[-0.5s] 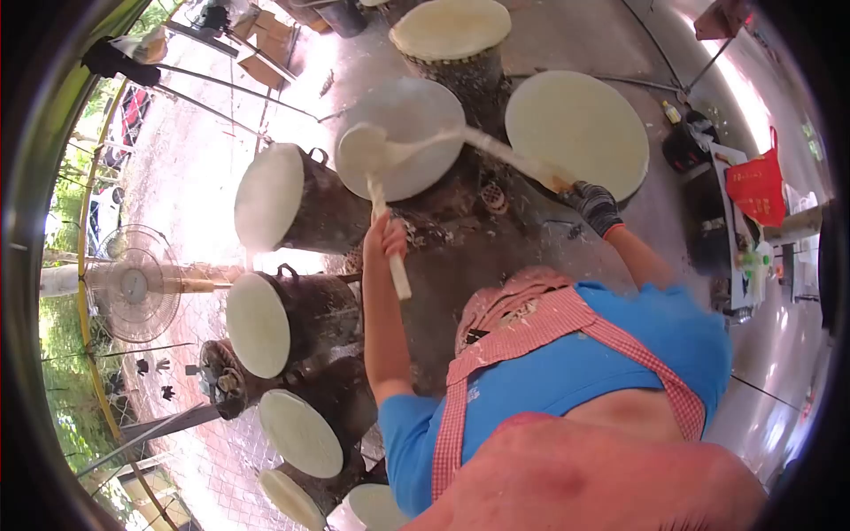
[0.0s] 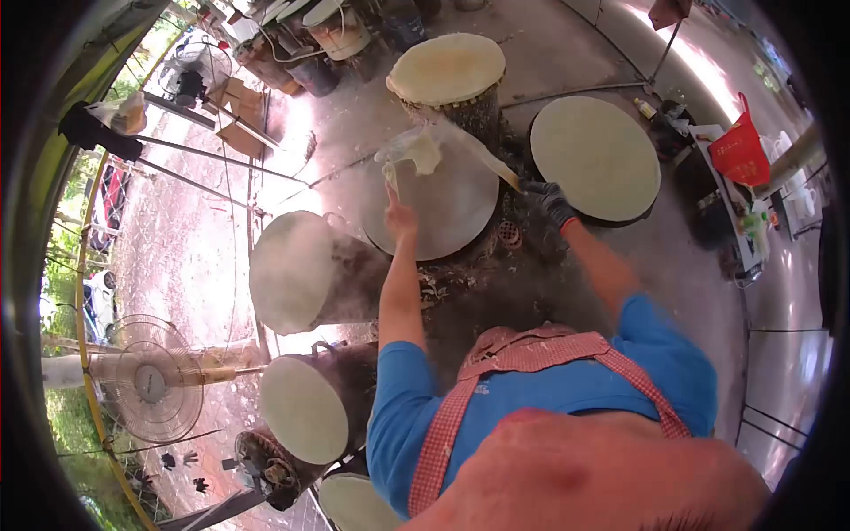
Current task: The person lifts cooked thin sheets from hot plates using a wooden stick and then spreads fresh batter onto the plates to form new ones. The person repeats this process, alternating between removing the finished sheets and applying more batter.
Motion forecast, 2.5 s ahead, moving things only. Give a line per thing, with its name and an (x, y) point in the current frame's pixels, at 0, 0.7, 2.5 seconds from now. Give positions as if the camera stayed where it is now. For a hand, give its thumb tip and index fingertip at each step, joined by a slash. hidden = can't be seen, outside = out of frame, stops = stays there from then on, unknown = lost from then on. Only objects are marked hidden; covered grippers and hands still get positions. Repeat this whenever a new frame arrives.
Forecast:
wooden-handled ladle: (393, 190) (384, 298) (422, 357)
long flat wooden stick: (485, 155) hidden (414, 155)
left hand: (403, 208)/(386, 183) (400, 317)/(380, 300) (450, 362)/(430, 360)
right hand: (517, 198)/(510, 192) (485, 192)/(490, 193) (447, 149)/(442, 151)

